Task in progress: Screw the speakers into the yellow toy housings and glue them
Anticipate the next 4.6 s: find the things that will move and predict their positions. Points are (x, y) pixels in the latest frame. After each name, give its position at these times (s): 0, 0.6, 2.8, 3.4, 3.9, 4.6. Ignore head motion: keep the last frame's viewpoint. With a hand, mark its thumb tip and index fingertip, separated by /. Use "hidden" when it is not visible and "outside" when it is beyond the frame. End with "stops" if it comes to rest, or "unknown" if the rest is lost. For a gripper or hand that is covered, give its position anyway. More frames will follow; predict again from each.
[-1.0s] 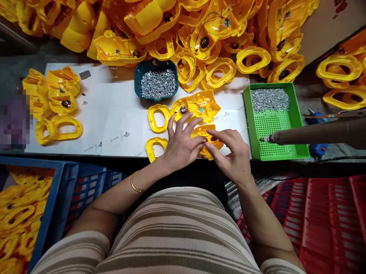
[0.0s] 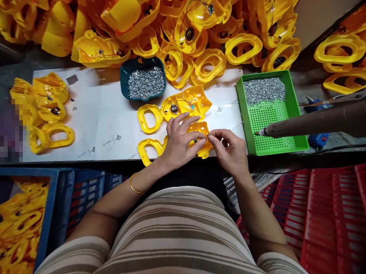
yellow toy housing: (178, 107) (178, 107) (178, 107) (180, 106) (179, 101) (187, 102)
left hand: (203, 138)/(203, 139) (204, 135)/(202, 137) (197, 120)/(200, 119) (180, 113)/(177, 99) (180, 108)/(181, 101) (202, 97)/(202, 100)
right hand: (209, 136)/(208, 137) (213, 141)/(207, 133) (212, 131)/(210, 128) (184, 86)/(187, 86) (209, 90)/(208, 92) (215, 88)/(211, 90)

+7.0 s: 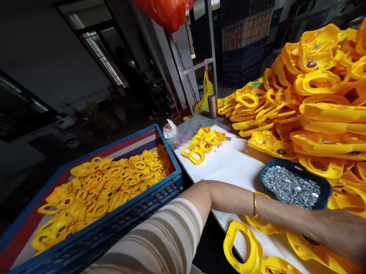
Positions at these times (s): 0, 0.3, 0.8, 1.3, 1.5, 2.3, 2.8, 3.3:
yellow toy housing: (266, 263) (266, 263) (266, 263) (266, 263) (266, 263) outside outside (242, 220)
yellow toy housing: hidden hidden hidden (281, 247) (277, 244) (282, 247) outside (269, 213)

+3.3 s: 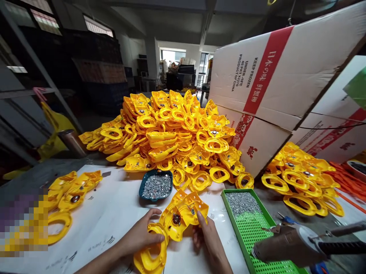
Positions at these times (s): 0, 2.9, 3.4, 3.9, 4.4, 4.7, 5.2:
yellow toy housing: (73, 199) (73, 199) (73, 199) (73, 199) (86, 189) (99, 229) (207, 236)
yellow toy housing: (53, 198) (53, 198) (53, 198) (53, 195) (61, 195) (64, 224) (164, 222)
small round speaker: (75, 199) (75, 199) (75, 199) (75, 199) (87, 193) (96, 235) (206, 240)

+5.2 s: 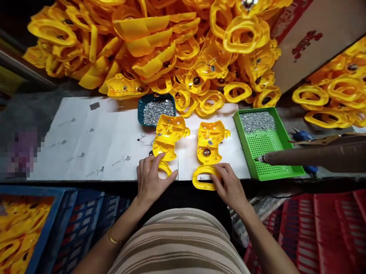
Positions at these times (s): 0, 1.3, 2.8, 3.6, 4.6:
left hand: (172, 169)/(163, 154) (208, 156)/(211, 150) (200, 146)/(199, 142) (198, 157)/(201, 143) (199, 157)/(201, 139)
right hand: (213, 173)/(211, 166) (216, 147)/(217, 154) (207, 151)/(207, 147) (205, 155)/(204, 151) (206, 155)/(205, 151)

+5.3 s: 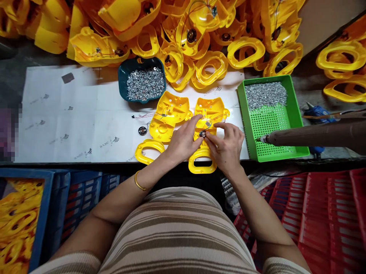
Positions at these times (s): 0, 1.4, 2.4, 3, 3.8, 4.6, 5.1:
yellow toy housing: (164, 123) (164, 123) (164, 123) (164, 123) (168, 121) (175, 124) (175, 124)
small round speaker: (142, 130) (142, 130) (142, 130) (134, 123) (162, 128) (166, 132) (166, 132)
left hand: (199, 136)/(202, 116) (200, 160)/(195, 152) (148, 128)/(148, 121) (153, 121)/(153, 120) (154, 122)/(156, 119) (168, 135)/(162, 115) (169, 132)/(163, 113)
right hand: (207, 135)/(205, 134) (208, 144)/(206, 142) (215, 146)/(215, 130) (182, 144)/(175, 139) (168, 130)/(169, 124) (174, 132)/(175, 130) (173, 132)/(174, 131)

